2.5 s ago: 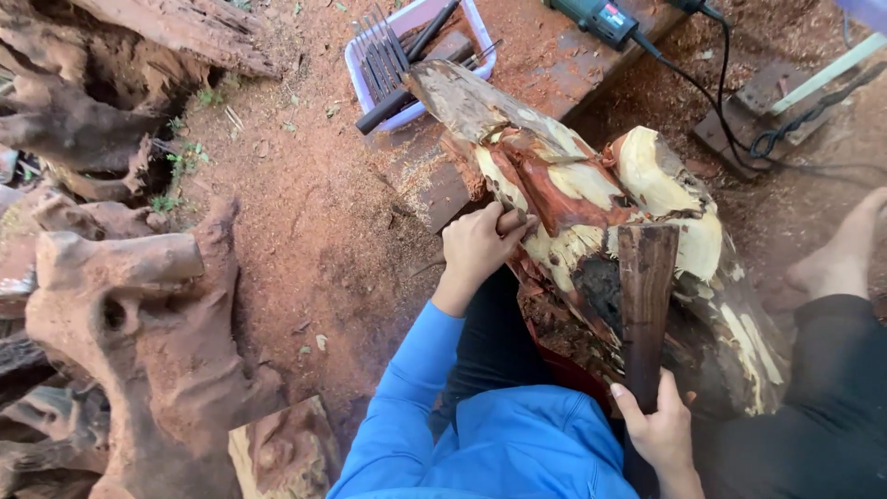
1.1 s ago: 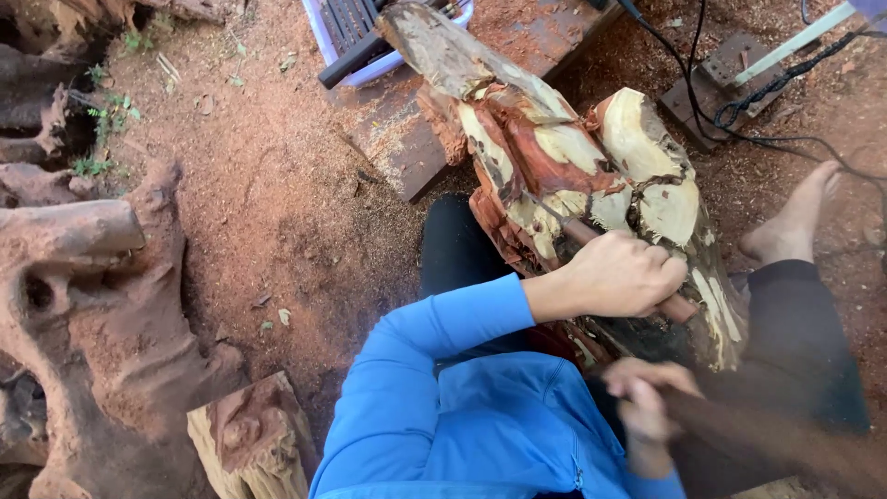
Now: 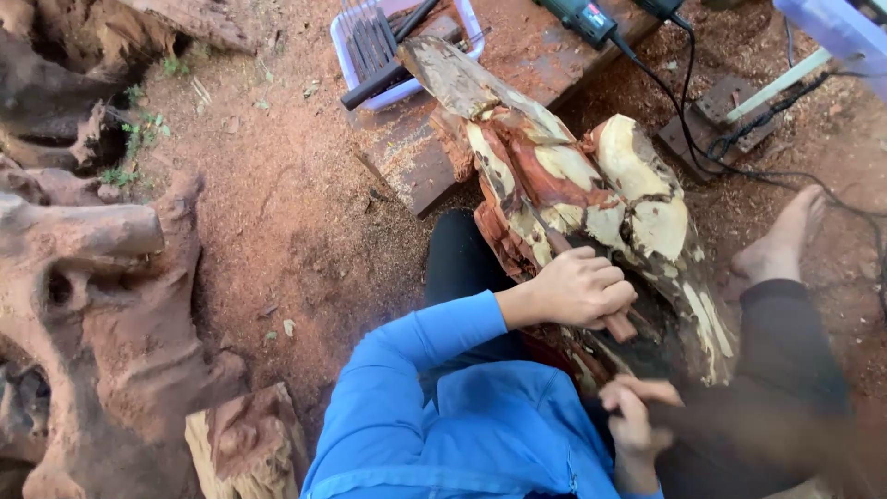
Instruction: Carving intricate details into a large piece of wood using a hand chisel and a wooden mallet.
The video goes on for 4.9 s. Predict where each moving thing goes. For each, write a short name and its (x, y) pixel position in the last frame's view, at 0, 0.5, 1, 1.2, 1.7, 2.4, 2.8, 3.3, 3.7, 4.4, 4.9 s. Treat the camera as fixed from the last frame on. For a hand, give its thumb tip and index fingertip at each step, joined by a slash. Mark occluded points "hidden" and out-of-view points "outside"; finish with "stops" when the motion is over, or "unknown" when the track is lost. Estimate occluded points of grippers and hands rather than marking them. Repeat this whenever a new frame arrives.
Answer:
wooden-handled chisel: (582, 273) (577, 271) (592, 269) (581, 322) (597, 248) (564, 235) (570, 238) (635, 247) (602, 217) (598, 228) (599, 229)
dark wooden mallet: (735, 432) (720, 443) (720, 354) (765, 374) (803, 422) (827, 426) (759, 313) (822, 414) (811, 422) (759, 368) (729, 371)
left hand: (630, 296)/(613, 289) (621, 293)/(609, 285) (621, 265)/(575, 273) (638, 382)/(601, 351) (647, 289)/(642, 263) (627, 245)/(608, 242) (626, 252)/(610, 250) (729, 294)/(726, 250) (688, 236)/(661, 218) (652, 235)/(643, 227) (644, 229)/(625, 228)
right hand: (620, 390)/(628, 383) (605, 384)/(618, 387) (614, 384)/(623, 381) (640, 403)/(660, 381) (708, 417)/(720, 399) (724, 393)/(758, 386) (661, 366)/(671, 363) (696, 405)/(718, 393) (722, 382)/(749, 372) (661, 354)/(676, 346) (609, 352)/(622, 351)

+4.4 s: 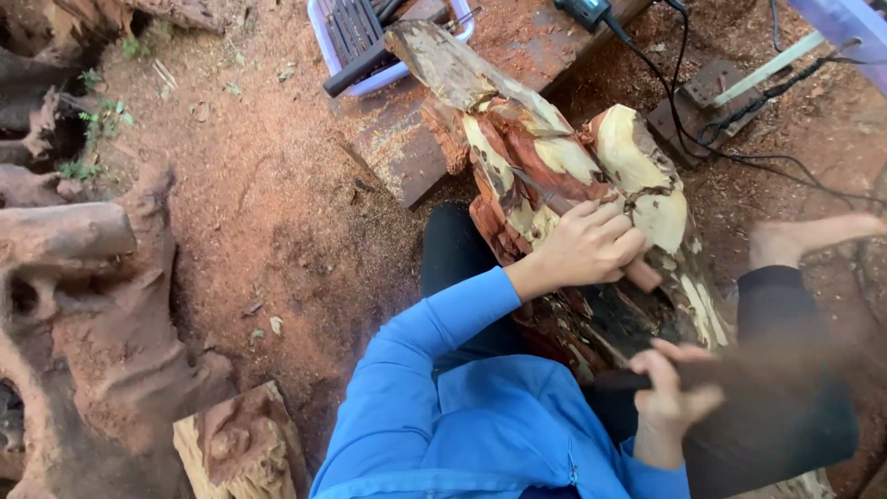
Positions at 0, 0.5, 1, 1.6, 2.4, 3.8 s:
wooden-handled chisel: (589, 233) (591, 234) (578, 209) (614, 197) (604, 223) (570, 215)
dark wooden mallet: (741, 367) (713, 370) (657, 285) (747, 341) (693, 357) (651, 268)
left hand: (642, 240)/(633, 232) (635, 234)/(616, 233) (623, 230)/(606, 229) (666, 193)/(654, 187) (639, 213)/(629, 218) (617, 219)/(607, 215)
right hand: (648, 355)/(662, 347) (598, 354)/(611, 352) (582, 351)/(593, 336) (674, 340)/(696, 327) (604, 346)/(611, 347) (580, 332)/(587, 335)

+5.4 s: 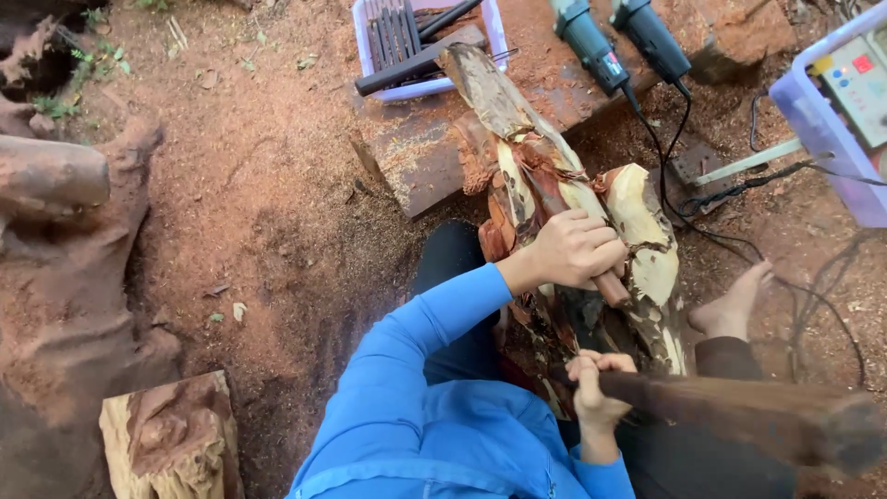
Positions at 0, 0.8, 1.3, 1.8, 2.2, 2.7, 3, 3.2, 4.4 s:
wooden-handled chisel: (582, 249) (564, 233) (556, 206) (569, 203) (614, 228) (631, 268) (622, 232) (632, 213) (624, 203)
dark wooden mallet: (721, 408) (768, 407) (680, 245) (720, 249) (786, 371) (783, 422) (777, 406) (684, 303) (707, 287)
left hand: (629, 258)/(607, 253) (601, 214)/(584, 227) (582, 180)/(573, 198) (595, 187)/(584, 195) (674, 247)/(665, 234) (697, 299)/(665, 276) (682, 241)/(670, 234) (682, 218)/(680, 209) (667, 220)/(650, 218)
right hand: (582, 360)/(591, 362) (662, 368)/(655, 345) (681, 327)/(681, 297) (657, 337)/(664, 328) (649, 401)/(663, 392) (653, 425)/(670, 416) (654, 408)/(674, 397) (619, 371)/(627, 358) (634, 365)/(641, 356)

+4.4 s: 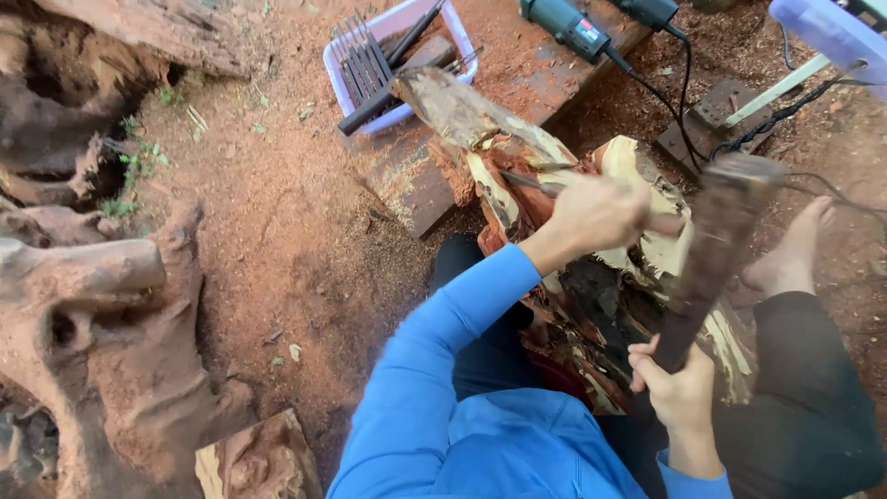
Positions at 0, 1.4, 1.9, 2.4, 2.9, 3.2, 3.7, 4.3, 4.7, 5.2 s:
wooden-handled chisel: (593, 202) (580, 214) (552, 222) (633, 274) (592, 231) (586, 226) (597, 230) (596, 220) (623, 227) (661, 303)
dark wooden mallet: (704, 270) (779, 350) (693, 267) (815, 398) (787, 413) (756, 402) (696, 275) (747, 354) (742, 304) (766, 383)
left hand: (641, 211)/(622, 213) (614, 221)/(600, 209) (593, 224)/(583, 235) (701, 292)/(684, 267) (652, 224)/(617, 235) (630, 239)/(617, 228) (633, 254)/(621, 235) (630, 243)/(625, 224) (672, 230)/(657, 212) (720, 328)/(694, 310)
right hand: (641, 364)/(646, 353) (678, 357)/(703, 341) (643, 361)/(656, 345) (712, 419)/(739, 405) (659, 382)/(685, 376) (647, 364)/(672, 355) (627, 347)/(632, 352) (635, 350)/(650, 347) (635, 368)/(643, 362) (671, 409)/(685, 389)

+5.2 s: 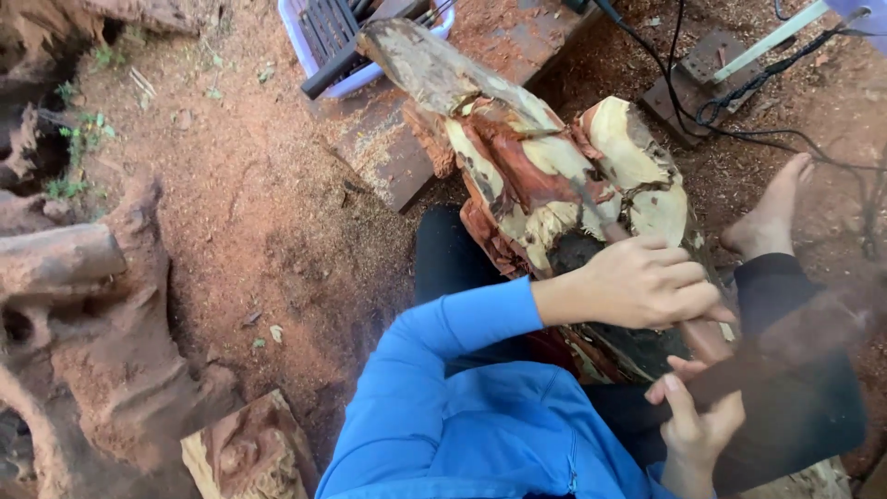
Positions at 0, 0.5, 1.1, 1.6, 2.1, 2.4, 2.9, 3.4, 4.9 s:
wooden-handled chisel: (658, 284) (600, 270) (455, 140) (488, 147) (485, 178) (501, 182) (539, 179) (515, 136) (556, 154)
dark wooden mallet: (769, 353) (781, 393) (786, 382) (799, 332) (650, 98) (634, 121) (763, 120) (863, 194) (689, 122)
left hand: (723, 310)/(694, 292) (674, 324)/(652, 288) (511, 126)/(507, 125) (537, 130)/(526, 148) (521, 178)/(513, 175) (544, 189)/(532, 192) (567, 171)/(562, 183) (563, 128)/(557, 148) (590, 163)/(595, 170)
right hand: (670, 383)/(684, 362) (671, 406)/(684, 383) (680, 412)/(704, 374) (689, 369)/(733, 322) (685, 170)/(711, 129) (721, 187)/(745, 152) (751, 212)/(781, 170) (748, 279)/(767, 242) (748, 179)/(781, 172)

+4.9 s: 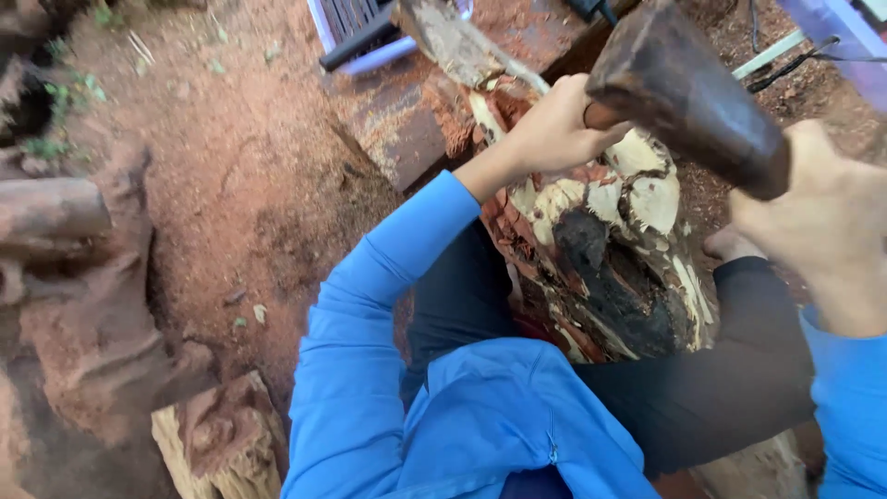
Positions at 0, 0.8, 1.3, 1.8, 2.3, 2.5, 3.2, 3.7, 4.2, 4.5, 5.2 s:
wooden-handled chisel: (589, 118) (588, 74) (578, 73) (584, 70) (588, 86) (576, 108) (594, 85) (609, 83) (582, 90) (617, 95) (581, 126)
dark wooden mallet: (700, 111) (814, 159) (828, 151) (822, 91) (839, 76) (686, 94) (782, 133) (783, 123) (785, 114) (767, 144) (649, 121)
left hand: (619, 129)/(624, 135) (645, 65)/(604, 98) (624, 68)/(598, 95) (619, 68)/(608, 83) (623, 84)/(602, 109) (611, 106)/(621, 102) (640, 80)/(612, 105) (644, 84)/(635, 94) (622, 84)/(607, 107) (665, 92)/(644, 108) (620, 124)/(613, 136)
right hand: (749, 164)/(778, 158) (743, 224)/(769, 194) (759, 201)/(783, 168) (793, 102)/(797, 75) (800, 119)/(808, 49) (772, 153)/(789, 127) (747, 203)/(792, 155) unknown

